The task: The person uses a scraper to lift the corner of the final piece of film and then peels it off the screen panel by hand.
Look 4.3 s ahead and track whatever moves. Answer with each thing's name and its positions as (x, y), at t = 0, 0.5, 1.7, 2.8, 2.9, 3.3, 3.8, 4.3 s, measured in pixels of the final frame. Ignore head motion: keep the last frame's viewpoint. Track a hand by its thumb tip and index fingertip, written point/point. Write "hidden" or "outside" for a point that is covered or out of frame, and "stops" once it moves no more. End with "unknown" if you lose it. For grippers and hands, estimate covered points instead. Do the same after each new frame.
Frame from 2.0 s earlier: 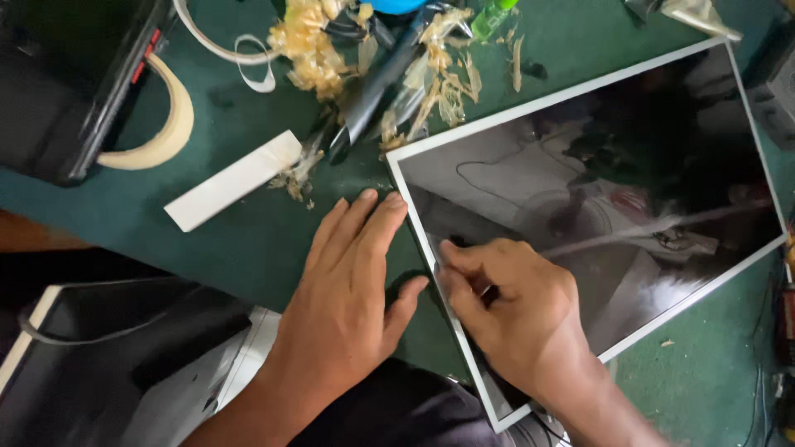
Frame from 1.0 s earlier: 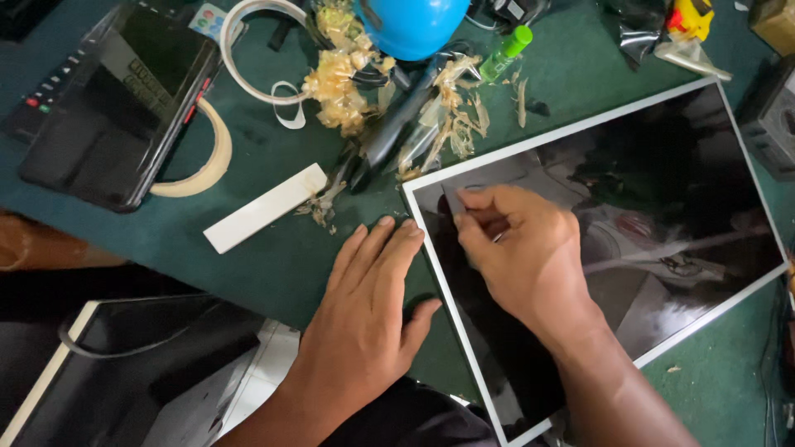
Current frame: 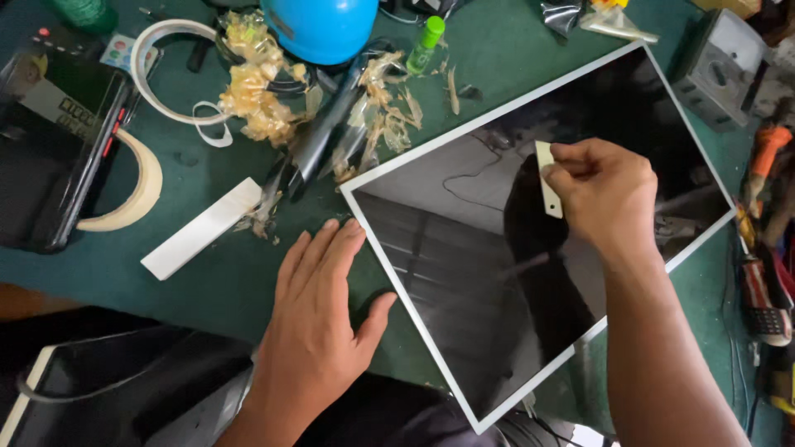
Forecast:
flat metal scraper blade: (549, 179) (645, 182) (629, 197) (493, 327) (551, 278) (505, 294) (552, 323) (644, 337)
left hand: (392, 300)/(362, 238) (388, 306)/(359, 233) (390, 296)/(369, 241) (385, 293)/(366, 244) (386, 293)/(368, 246) (386, 292)/(370, 250) (386, 329)/(389, 323) (437, 335)/(412, 256)
right hand: (547, 182)/(545, 168) (634, 187)/(637, 174) (616, 201)/(617, 195) (498, 334)/(502, 355) (540, 290)/(537, 299) (502, 316)/(502, 318) (556, 333)/(558, 312) (653, 335)/(672, 329)

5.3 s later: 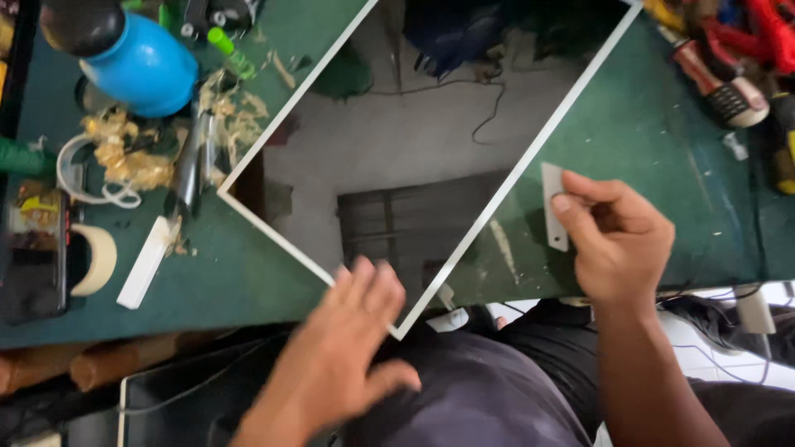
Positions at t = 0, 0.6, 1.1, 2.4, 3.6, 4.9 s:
flat metal scraper blade: (555, 207) (555, 209) (553, 229) (603, 197) (600, 198) (637, 177)
left hand: (417, 373)/(388, 276) (391, 219)/(325, 149) (369, 172)/(305, 110) (457, 196)/(457, 153) (402, 176)/(387, 107) unknown
right hand: (562, 203)/(573, 185) (562, 206)/(571, 188) (564, 222)/(563, 214) (610, 198)/(612, 183) (614, 199)/(621, 184) (642, 180)/(649, 162)

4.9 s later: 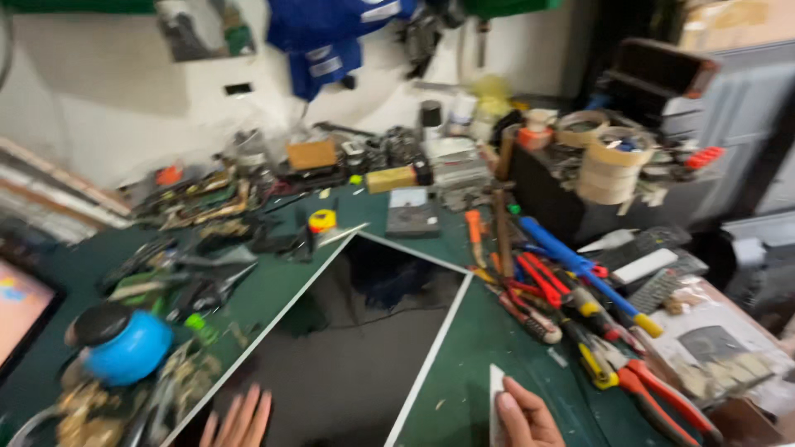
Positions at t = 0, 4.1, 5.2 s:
white-framed screen panel: (329, 363) outside outside
right hand: (500, 405)/(502, 390) (489, 367)/(503, 401) (496, 393)/(505, 421)

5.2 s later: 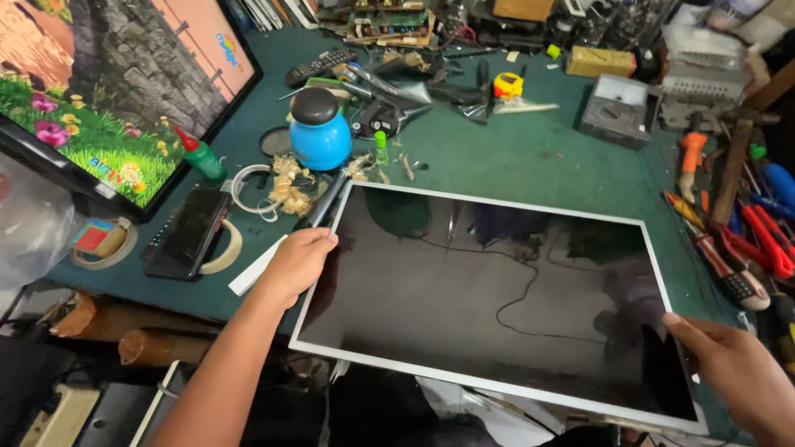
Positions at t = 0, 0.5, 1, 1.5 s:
white-framed screen panel: (491, 296) (480, 294) (450, 292) hidden
flat metal scraper blade: hidden hidden (693, 332) (677, 335)
left hand: (334, 244)/(336, 241) (323, 243)/(325, 232) (310, 250)/(313, 235) unknown
right hand: (668, 321)/(659, 348) (678, 335)/(663, 323) (715, 334)/(715, 305) (696, 362)/(694, 361)

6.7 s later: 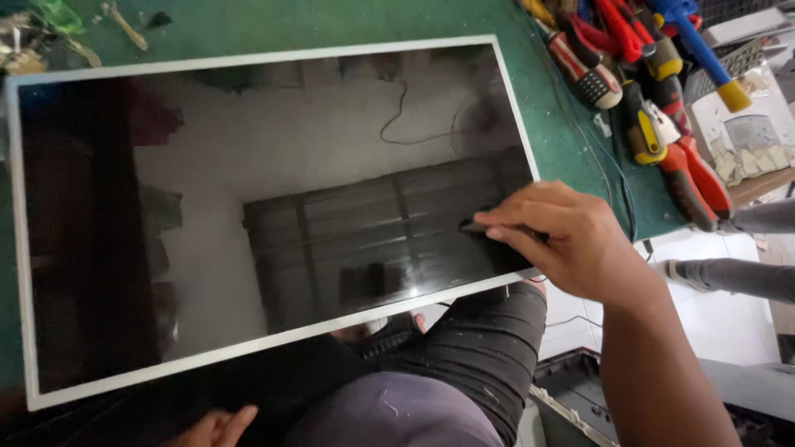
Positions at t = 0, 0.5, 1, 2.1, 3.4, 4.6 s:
white-framed screen panel: (280, 205) (277, 197) hidden (286, 190) (274, 195) (280, 193)
left hand: (255, 410)/(246, 423) (229, 427)/(227, 400) unknown
right hand: (496, 239)/(482, 224) (470, 248)/(459, 246) (470, 258)/(453, 259) (465, 250)/(440, 268) (424, 274)/(406, 281) (413, 278)/(395, 288)

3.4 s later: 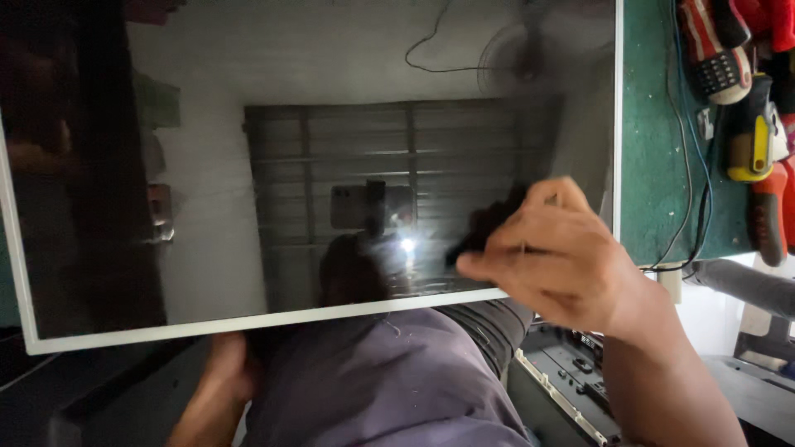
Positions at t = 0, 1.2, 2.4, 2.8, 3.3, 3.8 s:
white-framed screen panel: (311, 137) (317, 135) (316, 135) (318, 135) (322, 134) (351, 50)
left hand: (242, 312)/(271, 316) (246, 318)/(277, 319) (251, 332)/(264, 336) (246, 334)/(258, 342) (248, 326)/(275, 320) (239, 271)/(268, 271)
right hand: (489, 276)/(466, 280) (476, 278)/(452, 286) (463, 277)/(438, 289) (452, 274)/(434, 295) (448, 287)/(429, 298) (493, 267)/(470, 274)

